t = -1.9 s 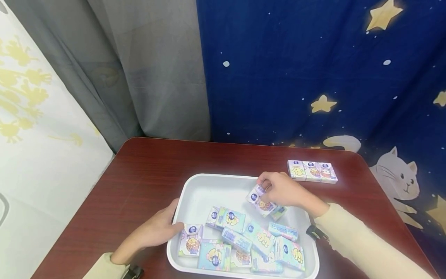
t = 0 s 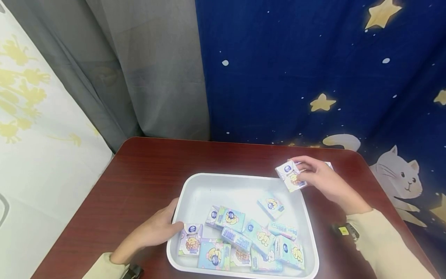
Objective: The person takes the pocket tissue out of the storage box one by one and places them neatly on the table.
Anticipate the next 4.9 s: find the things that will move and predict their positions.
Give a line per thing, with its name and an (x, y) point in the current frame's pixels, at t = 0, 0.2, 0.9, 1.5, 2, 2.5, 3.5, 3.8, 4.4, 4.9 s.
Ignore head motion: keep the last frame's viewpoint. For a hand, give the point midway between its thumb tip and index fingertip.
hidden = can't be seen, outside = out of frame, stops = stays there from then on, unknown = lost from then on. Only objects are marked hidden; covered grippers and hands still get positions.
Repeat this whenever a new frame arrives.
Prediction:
purple pocket tissue pack: (291, 176) (300, 172) (328, 163) (343, 167) (342, 170) stops
right hand: (289, 169) (299, 165) (331, 159) (351, 165) (350, 170) (350, 174) (350, 174) (353, 173) (340, 163) (295, 164)

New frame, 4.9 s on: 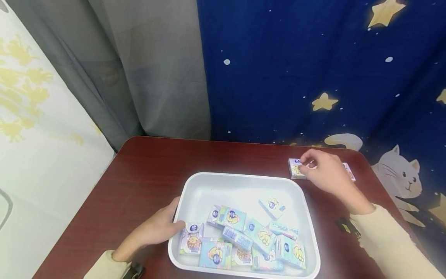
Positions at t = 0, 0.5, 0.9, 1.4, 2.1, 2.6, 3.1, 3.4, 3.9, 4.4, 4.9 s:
purple pocket tissue pack: (215, 215) (215, 215) (215, 215) (215, 216) (219, 214) (224, 206) (230, 195) (235, 187) (258, 180) (297, 178) (313, 187)
light blue pocket tissue pack: (231, 218) (231, 218) (231, 218) hidden hidden hidden (245, 212) (246, 204) stops
right hand: (297, 164) (254, 179) (231, 195) (214, 213) (215, 220) (218, 212) (222, 198) (226, 187) (250, 181) (287, 172) (308, 180)

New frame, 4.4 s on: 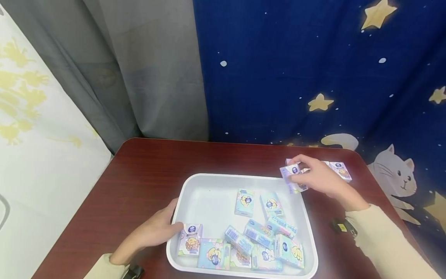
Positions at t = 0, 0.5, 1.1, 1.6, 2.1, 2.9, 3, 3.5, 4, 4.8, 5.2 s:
purple pocket tissue pack: (294, 178) (311, 187) (308, 191) (304, 191) (302, 188) stops
right hand: (284, 172) (306, 180) (299, 187) (301, 187) (299, 185) (302, 174) (300, 172) (265, 175) (222, 199) (189, 230) (187, 234)

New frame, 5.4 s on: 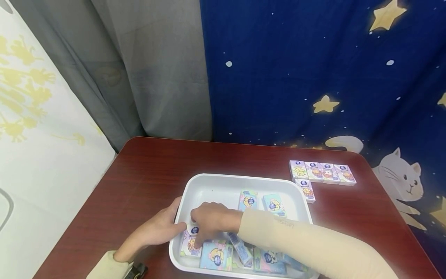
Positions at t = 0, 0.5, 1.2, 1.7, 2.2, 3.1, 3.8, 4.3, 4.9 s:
purple pocket tissue pack: (192, 241) (192, 244) (193, 240) (202, 217) (225, 204) (275, 190) (316, 181) (324, 186) (322, 190)
left hand: (183, 211) (182, 211) (182, 211) (182, 212) (182, 210) (182, 206) (184, 196) stops
right hand: (191, 237) (195, 239) (194, 233) (200, 211) (221, 196) (269, 179) (312, 171) (323, 176) (323, 182)

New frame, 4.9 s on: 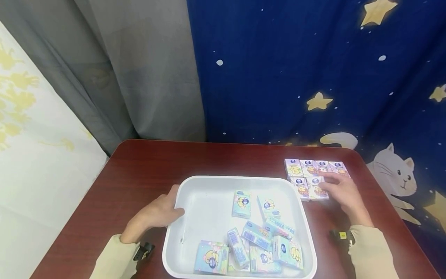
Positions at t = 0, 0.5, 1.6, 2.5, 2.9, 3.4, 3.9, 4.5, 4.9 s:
purple pocket tissue pack: (238, 264) (238, 264) (238, 264) (238, 264) (238, 264) (238, 264) (238, 264) (239, 263) (240, 252)
light blue pocket tissue pack: (238, 247) (238, 247) (238, 247) (238, 247) (238, 247) (234, 249) (231, 245) (222, 251) (217, 252)
right hand: (318, 180) (319, 181) (318, 184) (284, 189) (248, 232) (241, 256) (234, 255) stops

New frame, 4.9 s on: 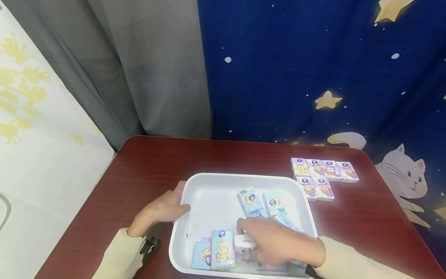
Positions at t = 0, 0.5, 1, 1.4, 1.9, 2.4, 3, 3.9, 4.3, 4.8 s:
purple pocket tissue pack: (246, 250) (257, 224) (269, 205) (293, 191) (323, 186) (340, 186) stops
right hand: (240, 251) (250, 221) (266, 197) (291, 183) (322, 179) (343, 182) (343, 186) (346, 187) (346, 188) (350, 185)

